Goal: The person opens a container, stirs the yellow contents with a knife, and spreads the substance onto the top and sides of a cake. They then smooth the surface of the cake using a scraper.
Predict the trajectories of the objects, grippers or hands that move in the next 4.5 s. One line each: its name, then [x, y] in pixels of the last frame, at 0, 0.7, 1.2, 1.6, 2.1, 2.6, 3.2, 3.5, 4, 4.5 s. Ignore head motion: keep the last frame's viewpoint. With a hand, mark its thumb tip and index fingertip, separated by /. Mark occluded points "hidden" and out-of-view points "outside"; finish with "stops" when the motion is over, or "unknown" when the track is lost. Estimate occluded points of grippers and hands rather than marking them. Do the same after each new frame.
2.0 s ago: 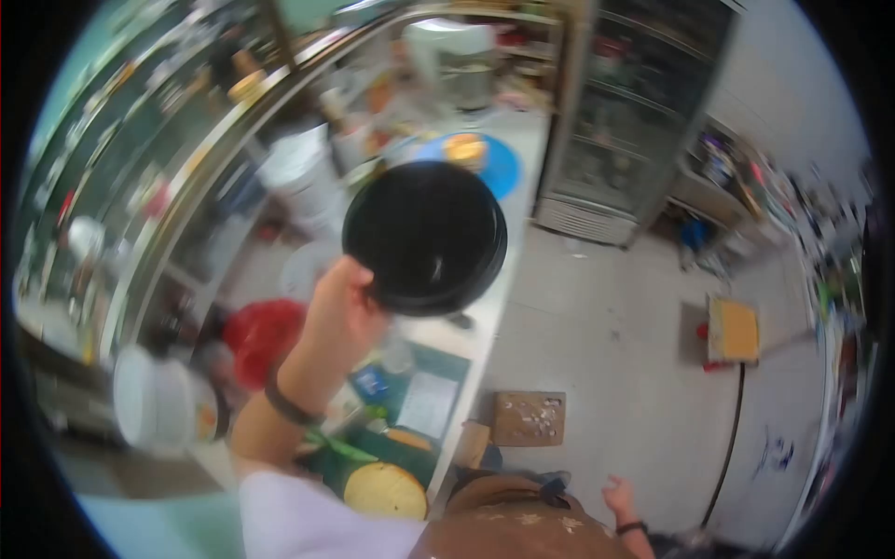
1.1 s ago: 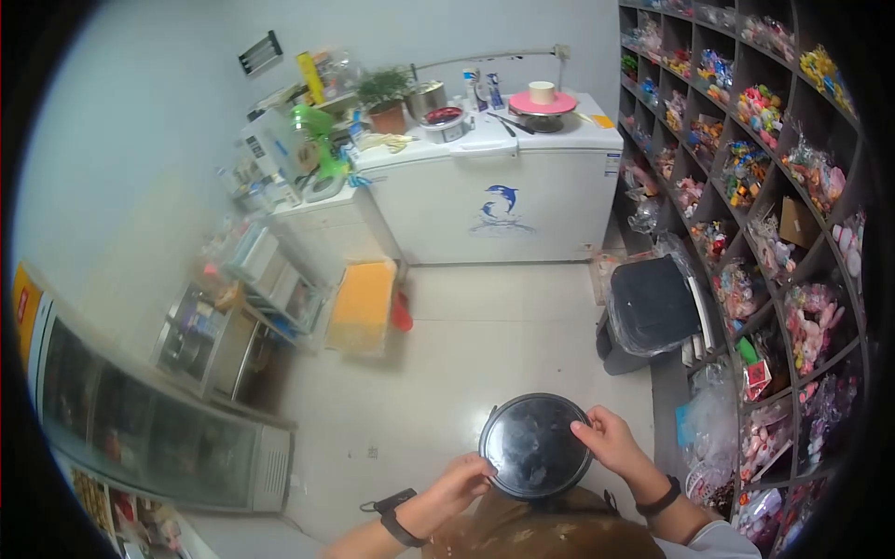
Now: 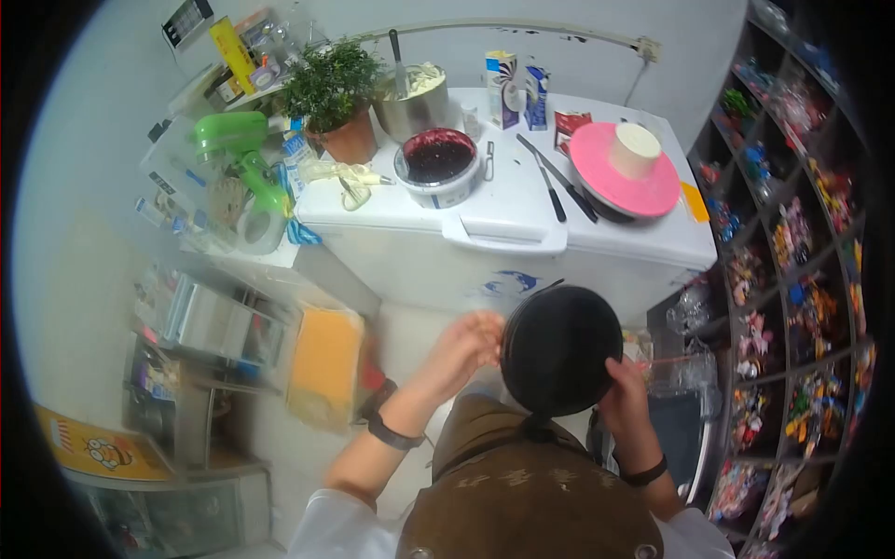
tub of yellow jam: [561, 352] [513, 186] [498, 168] [496, 167] [477, 171] [480, 177] [494, 181] [503, 202] [501, 177] [500, 170]
round black lid: [562, 349] [489, 140] [476, 115] [474, 114] [444, 119] [447, 121] [447, 78] [482, 88] [642, 120] [707, 200]
left hand: [490, 340]/[506, 326] [375, 174]/[389, 175] [461, 187]/[479, 199] [467, 187]/[480, 203] [453, 178]/[456, 194] [455, 153]/[480, 161] [463, 166]/[476, 172] [467, 218]/[475, 224] [488, 208]/[490, 199] [536, 255]/[542, 251]
right hand: [611, 360]/[599, 353] [538, 174]/[537, 179] [506, 130]/[517, 131] [495, 126]/[504, 128] [479, 138]/[486, 140] [486, 141]/[493, 147] [482, 125]/[495, 120] [505, 147]/[524, 125] [658, 196]/[673, 182] [688, 253]/[692, 248]

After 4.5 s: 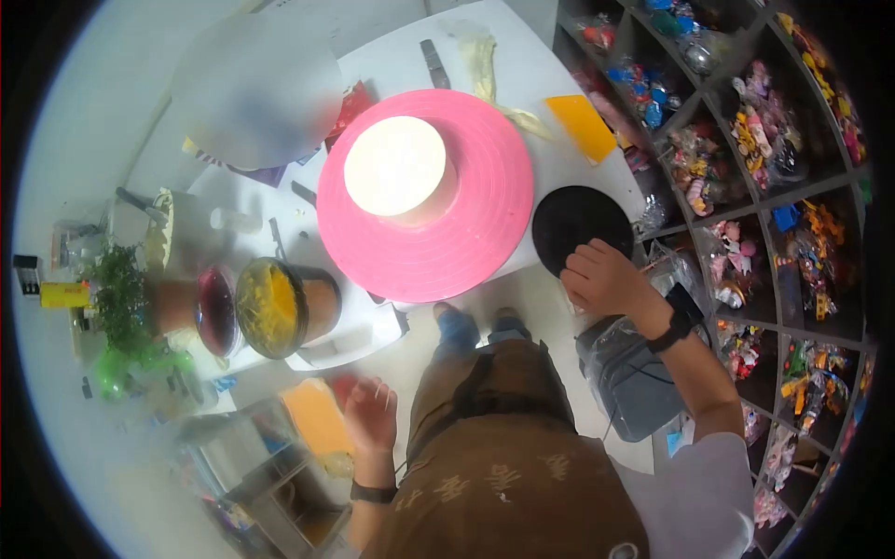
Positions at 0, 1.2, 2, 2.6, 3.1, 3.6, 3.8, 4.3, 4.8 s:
round black lid: [582, 231] hidden hidden hidden hidden [563, 205] stops
black-handled palette knife: hidden [261, 338] [231, 325] [263, 312] [261, 334] [259, 346] [263, 317] [396, 183] [439, 156]
left hand: [359, 395]/[363, 385] [259, 359]/[265, 343] [275, 376]/[283, 358] [264, 363]/[265, 345] [270, 366]/[273, 352] [305, 378]/[313, 366] [328, 384]/[327, 344] [419, 265]/[426, 180] [415, 234]/[416, 152]
right hand: [576, 286]/[580, 284] [334, 354]/[334, 327] [251, 309]/[261, 304] [277, 305]/[287, 304] [314, 330]/[324, 323] [351, 360]/[349, 340] [400, 349]/[388, 317] [557, 254]/[539, 219] [582, 218]/[558, 192]

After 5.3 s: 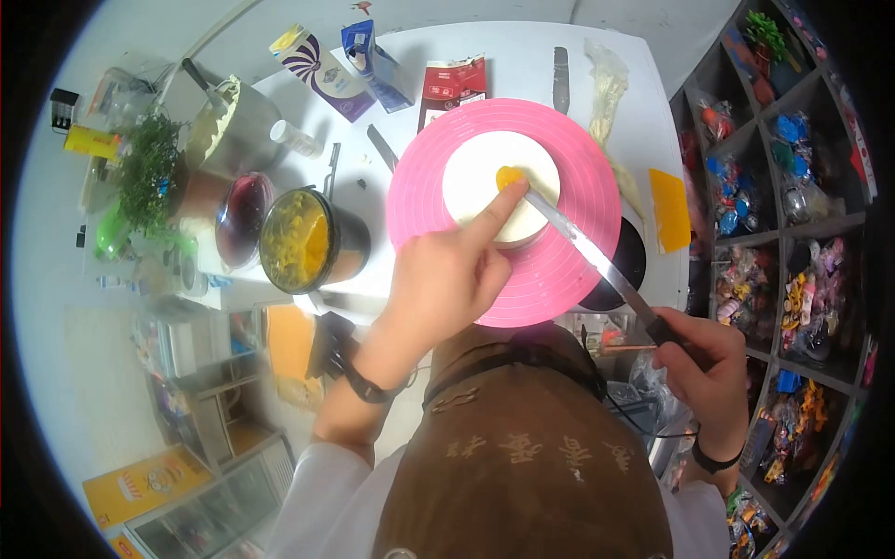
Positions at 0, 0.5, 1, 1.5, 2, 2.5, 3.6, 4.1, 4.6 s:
black-handled palette knife: [594, 257] [638, 245] [526, 246] [303, 273] [296, 253] [352, 279] [591, 269] [619, 251] [616, 247]
left hand: [485, 253]/[517, 182] [472, 233]/[503, 170] [270, 261]/[297, 196] [251, 308]/[269, 272] [253, 309]/[256, 272] [252, 316]/[261, 275] [498, 268]/[528, 192] [478, 220]/[497, 160] [456, 215]/[482, 164]
right hand: [665, 352]/[656, 314] [697, 360]/[695, 322] [622, 368]/[601, 324] [314, 303]/[321, 287] [291, 253]/[308, 250] [356, 319]/[369, 301] [650, 373]/[652, 335] [681, 355]/[678, 322] [676, 355]/[670, 317]

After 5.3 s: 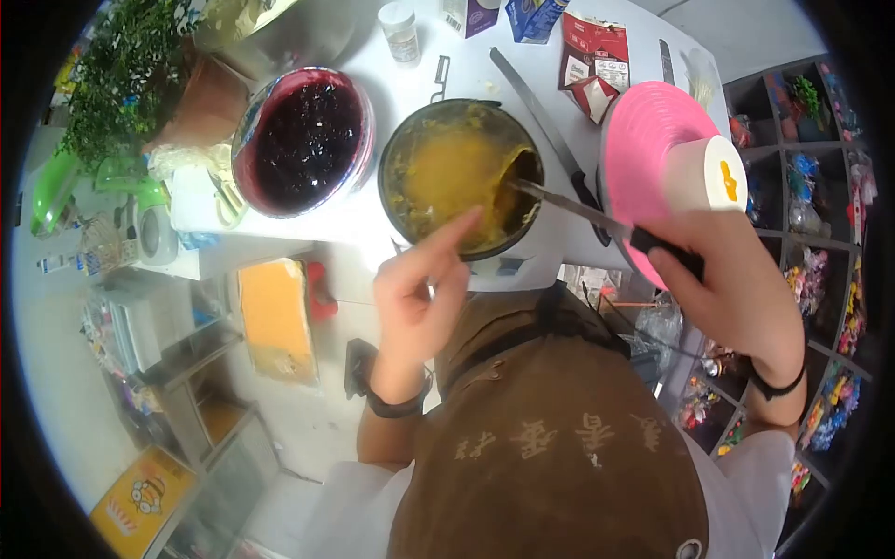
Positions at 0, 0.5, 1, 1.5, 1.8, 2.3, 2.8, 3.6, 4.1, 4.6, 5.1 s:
black-handled palette knife: [598, 218] [557, 189] [633, 234] [751, 259] [761, 257] [765, 250] [763, 246] [554, 183] [582, 236] [668, 259] [768, 257]
left hand: [459, 270]/[463, 215] [455, 280]/[481, 237] [467, 290]/[502, 244] [725, 266]/[768, 220] [743, 252]/[771, 210] [742, 221]/[757, 180] [743, 213]/[762, 171] [436, 289]/[443, 228] [417, 301]/[433, 240] [539, 296]/[587, 231] [750, 260]/[787, 223]
right hand: [665, 256]/[654, 238] [619, 186]/[604, 184] [726, 283]/[705, 259] [796, 331]/[784, 308] [801, 317]/[786, 300] [803, 312]/[791, 296] [797, 325]/[794, 299] [613, 201]/[599, 172] [658, 273]/[638, 263] [736, 324]/[721, 297] [797, 324]/[791, 301]

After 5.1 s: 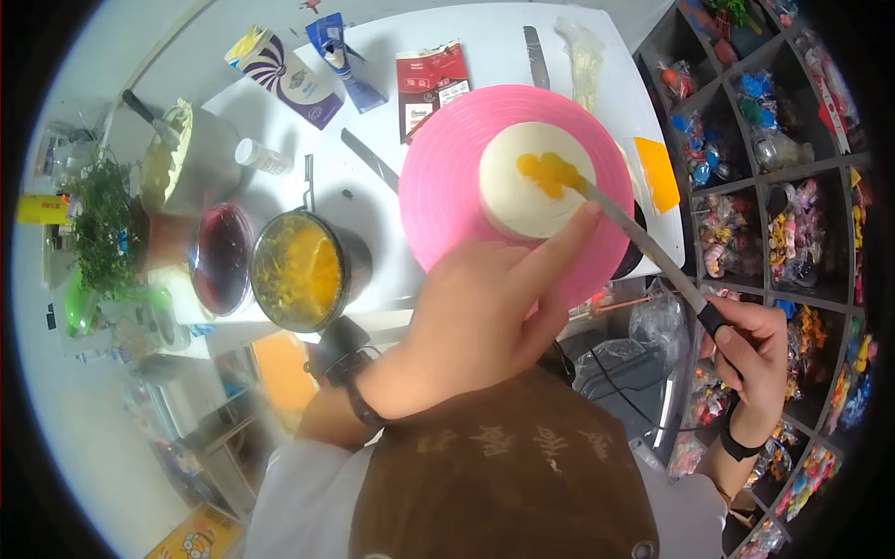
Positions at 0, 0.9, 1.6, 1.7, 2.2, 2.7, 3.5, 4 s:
black-handled palette knife: [649, 247] [657, 218] [642, 191] [642, 192] [622, 245] [639, 287] [670, 224] [687, 189]
left hand: [531, 286]/[591, 209] [543, 223]/[578, 144] [373, 323]/[324, 271] [380, 327]/[331, 277] [358, 347]/[322, 289] [348, 386]/[358, 359] [429, 407]/[441, 407] [446, 370]/[455, 375]
right hand: [722, 333]/[710, 297] [738, 291]/[724, 264] [727, 295]/[712, 258] [724, 298]/[710, 261] [682, 387]/[677, 335] [652, 427]/[660, 381] [707, 322]/[703, 289] [729, 279]/[719, 248]

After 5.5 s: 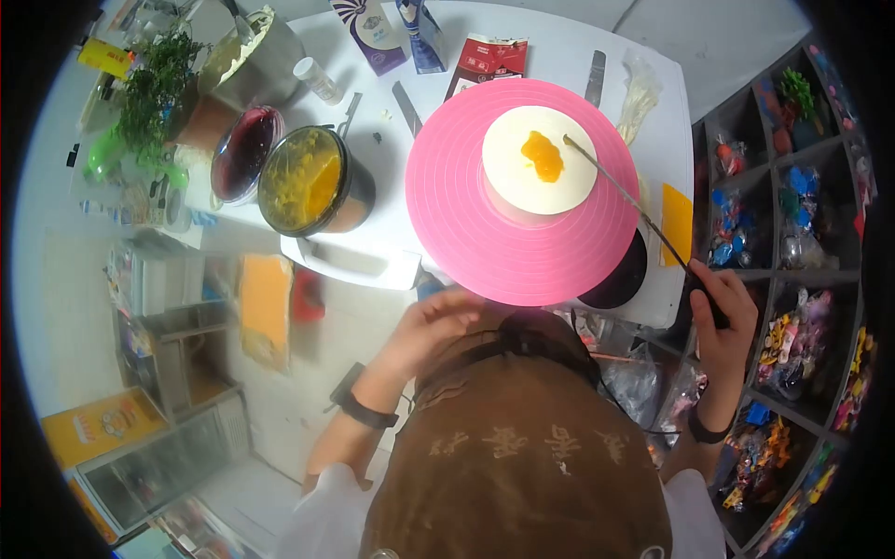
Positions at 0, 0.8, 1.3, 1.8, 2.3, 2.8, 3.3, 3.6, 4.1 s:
black-handled palette knife: [643, 215] [626, 224] [628, 226] [631, 216] [622, 210] [612, 206] [593, 224] [594, 203] [603, 213]
left hand: [466, 323]/[479, 298] [427, 283]/[463, 273] [434, 283]/[471, 277] [429, 288]/[460, 269] [458, 315]/[489, 292] [445, 309]/[468, 278] [442, 307]/[463, 274] [428, 287]/[446, 253] [415, 277]/[438, 239]
right hand: [695, 294]/[698, 264] [685, 295]/[684, 267] [686, 299]/[684, 270] [678, 298]/[682, 269] [672, 288]/[677, 258] [665, 280]/[667, 251] [659, 284]/[659, 258] [659, 275]/[658, 245] [666, 271]/[666, 242]

